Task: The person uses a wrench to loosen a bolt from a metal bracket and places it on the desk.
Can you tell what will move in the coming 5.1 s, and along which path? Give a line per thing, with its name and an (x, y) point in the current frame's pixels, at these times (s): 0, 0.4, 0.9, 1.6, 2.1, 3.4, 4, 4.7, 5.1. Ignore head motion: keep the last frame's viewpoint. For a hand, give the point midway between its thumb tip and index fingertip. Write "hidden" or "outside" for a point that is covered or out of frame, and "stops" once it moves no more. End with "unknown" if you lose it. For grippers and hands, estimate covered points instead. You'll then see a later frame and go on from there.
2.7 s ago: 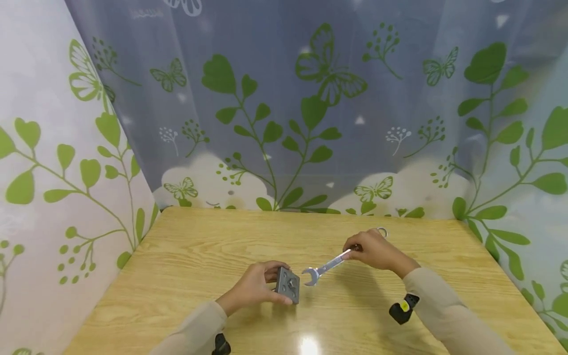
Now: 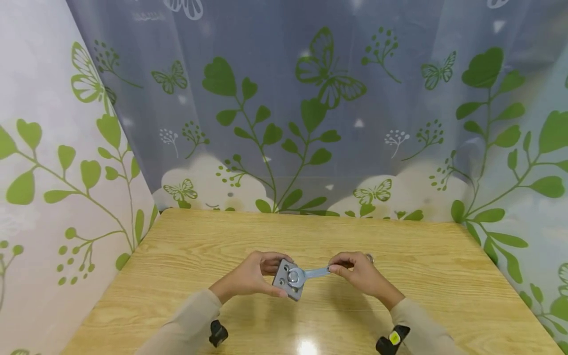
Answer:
silver combination wrench: (332, 269) (325, 258) (329, 260) (332, 281) (316, 296) (313, 300) (333, 274) (321, 258) (333, 261)
gray square metal bracket: (289, 279) (297, 297) (298, 299) (284, 263) (280, 262) (285, 264) (289, 277) (299, 299) (293, 298)
steel hex bolt: (294, 277) (301, 293) (303, 296) (288, 258) (286, 258) (287, 261) (294, 275) (302, 294) (298, 294)
left hand: (290, 271) (298, 286) (300, 290) (287, 258) (285, 257) (289, 257) (291, 270) (299, 287) (295, 287)
right hand: (326, 265) (321, 253) (325, 256) (325, 276) (309, 288) (306, 289) (324, 271) (317, 256) (325, 260)

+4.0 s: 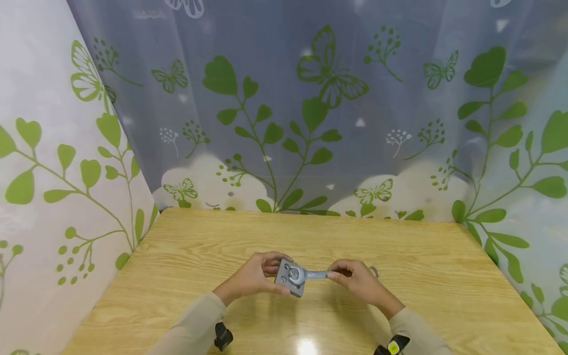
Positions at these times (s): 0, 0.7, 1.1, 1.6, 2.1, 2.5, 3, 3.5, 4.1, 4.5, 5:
silver combination wrench: (335, 274) (323, 258) (335, 261) (347, 276) (361, 283) stops
gray square metal bracket: (290, 277) (300, 299) (294, 299) (282, 285) (281, 277) (281, 274) (283, 273) (291, 273) (297, 276) stops
steel hex bolt: (295, 275) (303, 294) (299, 295) (286, 282) (284, 273) (284, 271) (285, 270) (295, 271) (301, 273) stops
left hand: (292, 270) (300, 287) (296, 287) (284, 277) (282, 267) (283, 264) (285, 263) (295, 266) (301, 270) stops
right hand: (325, 271) (318, 256) (326, 260) (339, 270) (350, 272) (351, 273) (351, 272) (312, 262) (298, 267) stops

